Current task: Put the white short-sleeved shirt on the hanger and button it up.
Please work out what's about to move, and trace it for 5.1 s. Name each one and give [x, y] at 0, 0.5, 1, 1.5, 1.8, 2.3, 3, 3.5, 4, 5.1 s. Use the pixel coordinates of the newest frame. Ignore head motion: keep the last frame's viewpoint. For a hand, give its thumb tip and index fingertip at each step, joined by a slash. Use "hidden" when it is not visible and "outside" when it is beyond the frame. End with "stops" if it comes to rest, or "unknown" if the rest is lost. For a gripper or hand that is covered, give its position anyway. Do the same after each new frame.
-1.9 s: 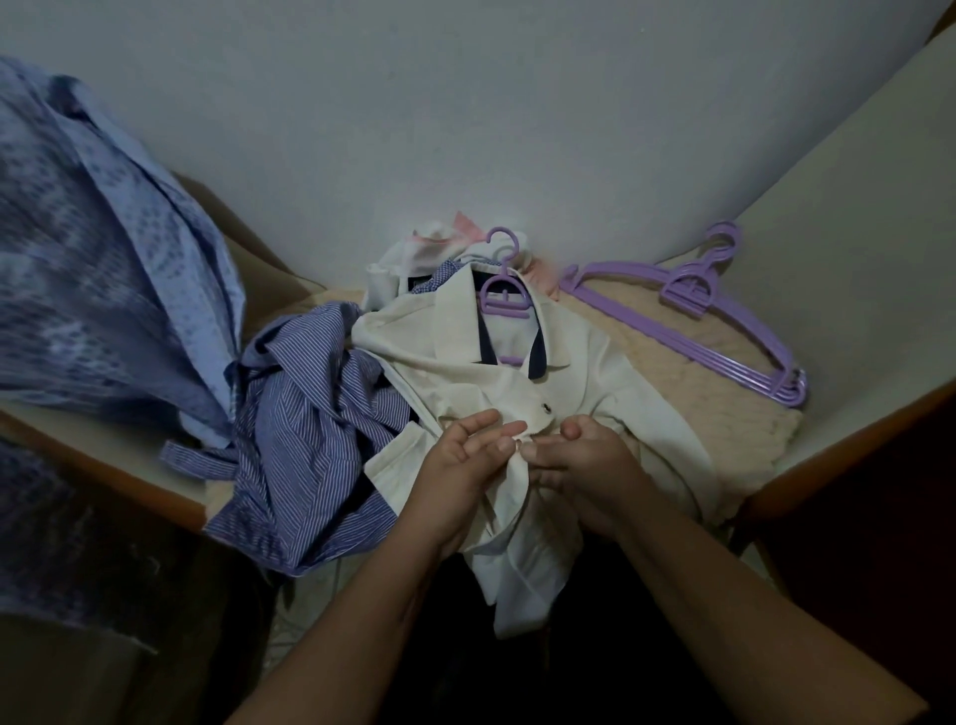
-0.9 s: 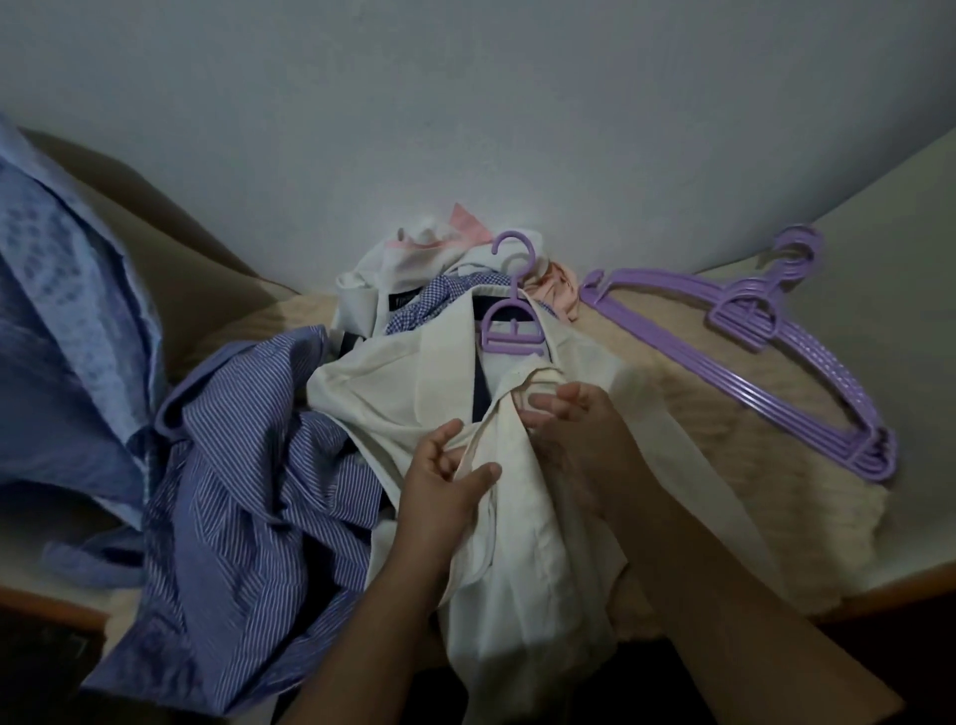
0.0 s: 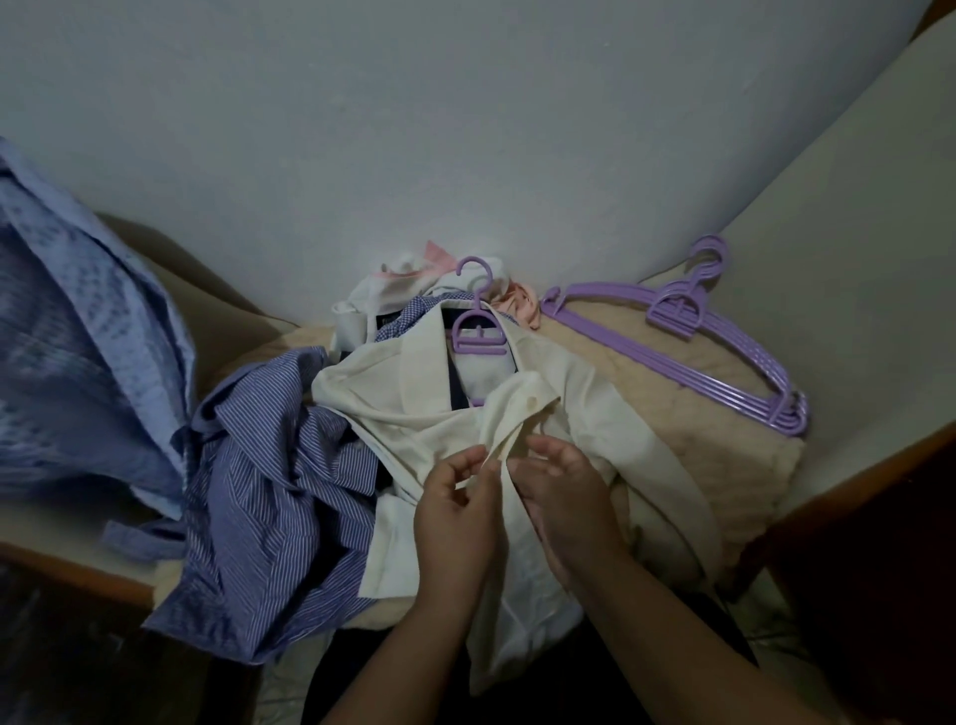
cream shirt with navy collar trim: [500, 441] [508, 447] [500, 459] [499, 459] [501, 459] [497, 458] [497, 461] [495, 472] [499, 470] [491, 457]
left hand: [493, 458]/[489, 448] [519, 488]/[509, 450] [520, 498]/[505, 464] [513, 500]/[488, 469] [518, 501]/[495, 476] [514, 503]/[506, 485] [502, 489]/[509, 487] [489, 460]/[458, 454] [502, 461]/[492, 421] [472, 370]/[465, 350]
right hand: [501, 461]/[516, 440] [540, 478]/[555, 439] [525, 488]/[561, 465] [533, 495]/[506, 491] [515, 493]/[505, 479] [508, 493]/[506, 482] [510, 497]/[501, 483] [508, 451]/[516, 427] [516, 461]/[505, 432] [507, 377]/[505, 360]

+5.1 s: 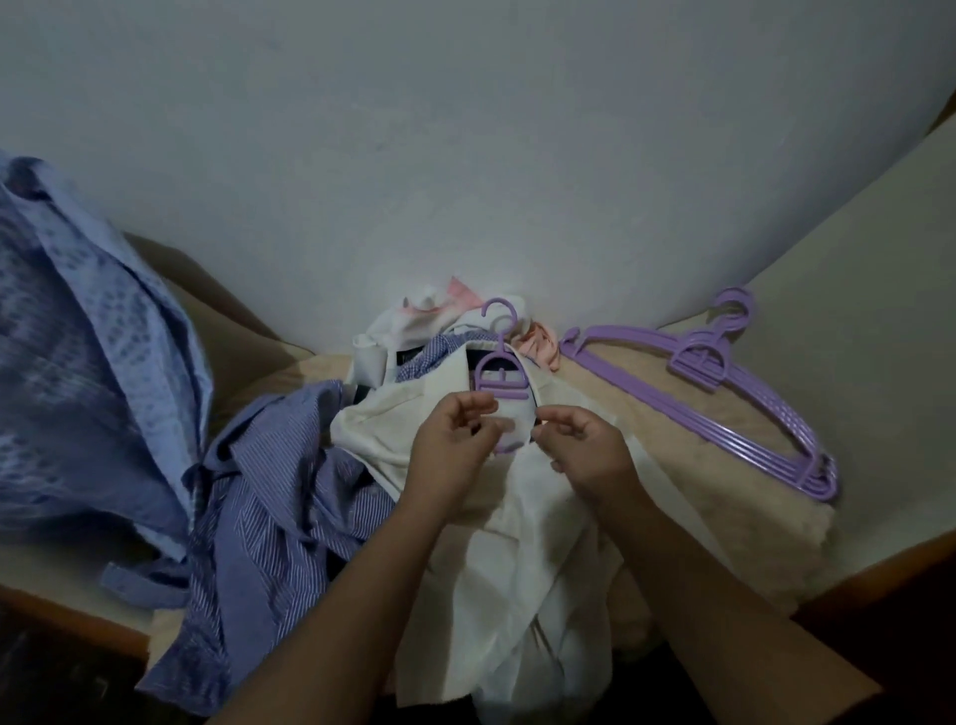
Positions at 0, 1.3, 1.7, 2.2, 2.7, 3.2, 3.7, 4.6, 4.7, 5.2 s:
cream shirt with navy collar trim: [515, 516] [511, 491] [540, 338] [544, 166] outside outside outside outside outside outside
purple plastic hanger: [502, 378] [513, 314] outside hidden hidden hidden hidden outside outside hidden
left hand: [500, 422]/[494, 401] [495, 353]/[494, 268] outside unknown
right hand: [534, 430]/[532, 412] [515, 334]/[521, 275] outside unknown

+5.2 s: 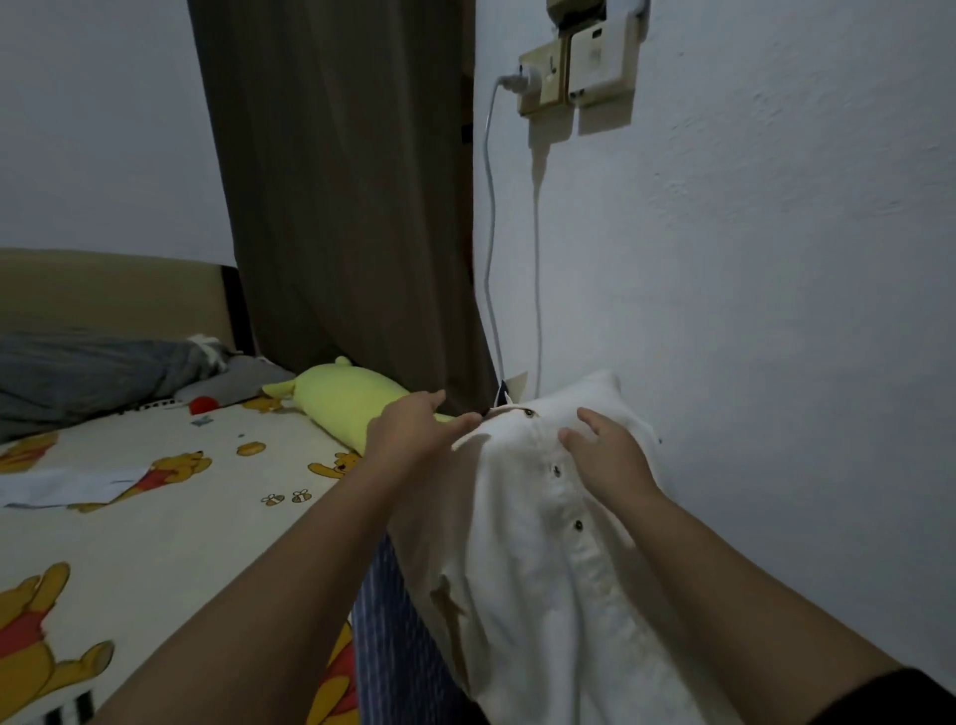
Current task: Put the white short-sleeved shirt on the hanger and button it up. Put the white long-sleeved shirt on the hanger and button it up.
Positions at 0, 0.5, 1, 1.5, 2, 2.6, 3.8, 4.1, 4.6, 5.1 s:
cream shirt with navy collar trim: [530, 561] [603, 611] stops
left hand: [475, 411]/[437, 387] [671, 507]/[619, 447] outside/[918, 701] outside/[940, 716] outside outside outside unknown
right hand: [561, 424]/[577, 406] [720, 506]/[737, 468] outside outside outside outside unknown

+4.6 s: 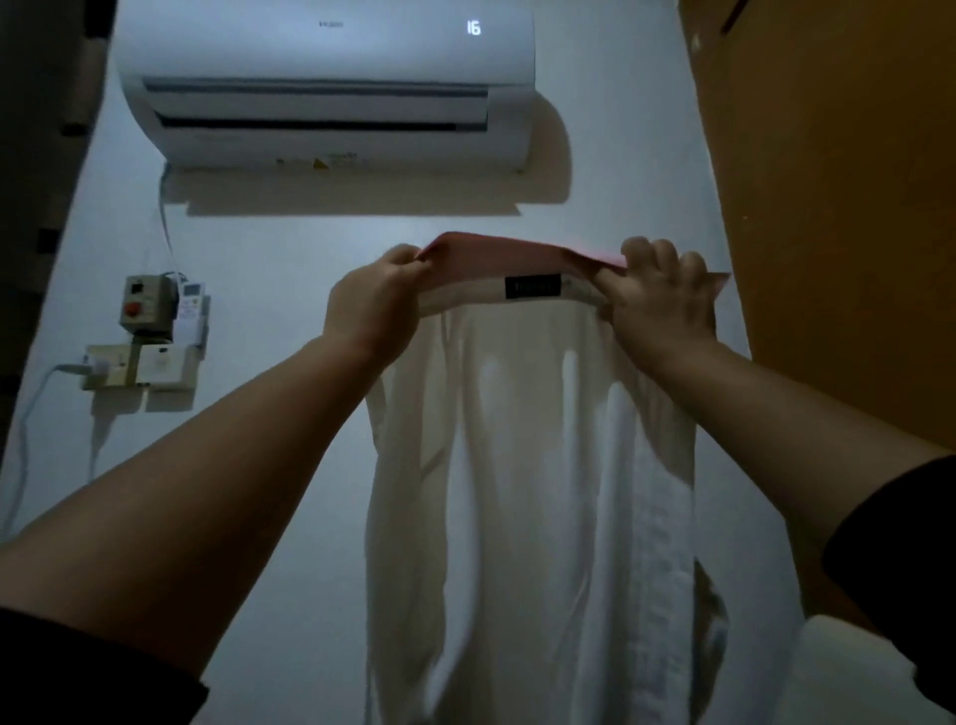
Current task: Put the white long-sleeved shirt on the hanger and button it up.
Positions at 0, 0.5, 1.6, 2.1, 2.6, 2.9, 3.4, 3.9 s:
white shirt with pink collar trim: [530, 493] [559, 632] outside outside outside outside outside outside
left hand: [428, 267]/[433, 259] [439, 408]/[431, 425] outside outside outside outside outside outside
right hand: [618, 290]/[602, 268] [604, 470]/[575, 392] outside outside outside outside outside outside

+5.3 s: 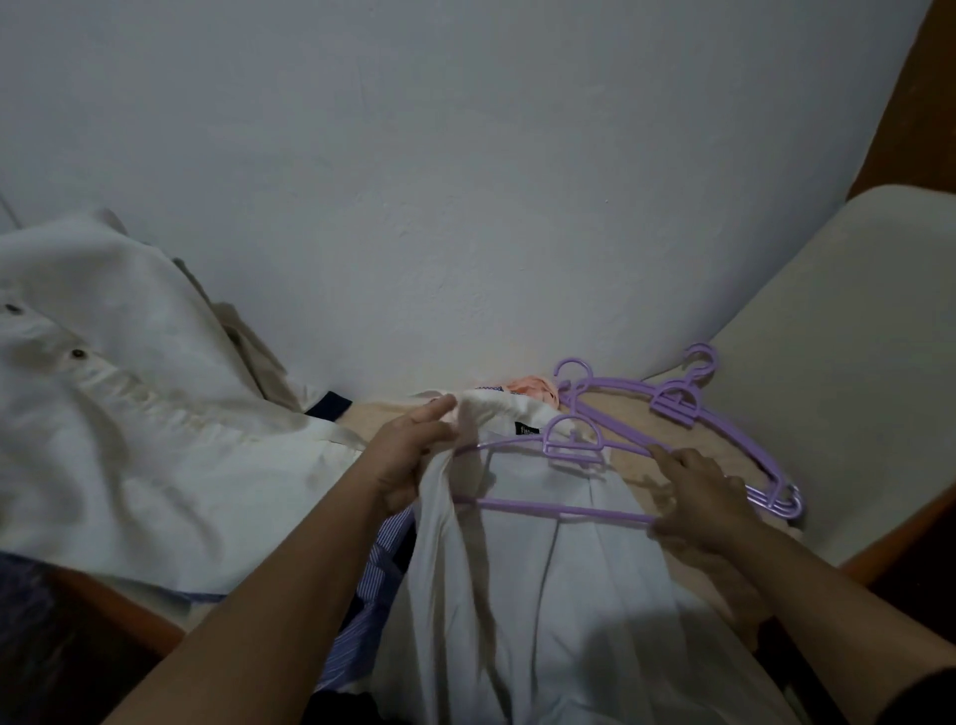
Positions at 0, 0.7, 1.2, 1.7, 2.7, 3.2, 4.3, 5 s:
white shirt with pink collar trim: [538, 583] [526, 578] [529, 559] [528, 564] [523, 559] [509, 541] [521, 567] [516, 562]
purple plastic hanger: [572, 448] [513, 453] [520, 453] [521, 457] [490, 441] [512, 412] [515, 442] [515, 442]
left hand: [456, 433]/[458, 401] [441, 493]/[416, 454] [485, 512]/[482, 429] [488, 518]/[481, 435] [456, 499]/[440, 438] [490, 467]/[466, 395] [474, 488]/[443, 482] [493, 484]/[464, 478]
right hand: [642, 524]/[651, 437] [561, 534]/[586, 452] [588, 441]/[596, 477] [590, 469]/[598, 492] [603, 443]/[616, 456] [527, 441]/[536, 437] [556, 469]/[541, 451] [519, 470]/[519, 469]

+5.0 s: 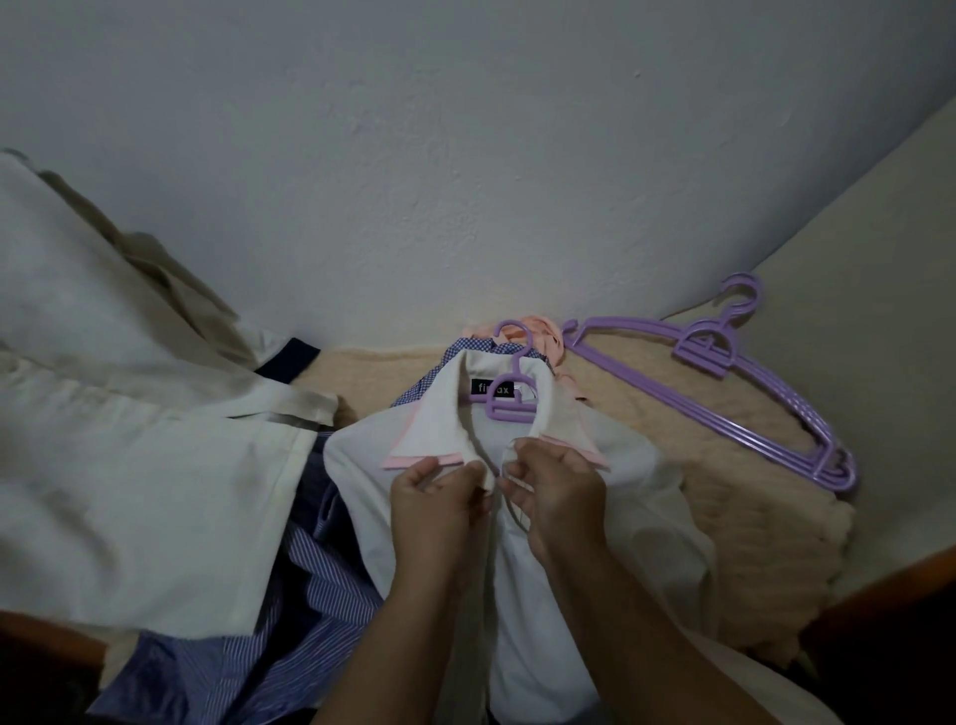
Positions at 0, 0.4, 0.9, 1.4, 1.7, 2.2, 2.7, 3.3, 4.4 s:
white shirt with pink collar trim: [508, 561] [511, 559] [510, 556] [509, 555] [509, 554] [508, 554] [510, 555] [510, 570] [510, 594]
left hand: [479, 465]/[445, 455] [492, 453]/[476, 451] [485, 455]/[473, 451] [494, 459]/[468, 446] [492, 457]/[471, 446] [495, 456]/[477, 457] [490, 457]/[469, 451] [479, 519]/[459, 519] [492, 579]/[467, 562]
right hand: [512, 446]/[513, 445] [510, 448]/[506, 438] [509, 451]/[501, 445] [501, 475]/[496, 442] [510, 455]/[500, 440] [519, 449]/[506, 447] [521, 462]/[514, 444] [515, 560]/[529, 530] [519, 574]/[508, 566]

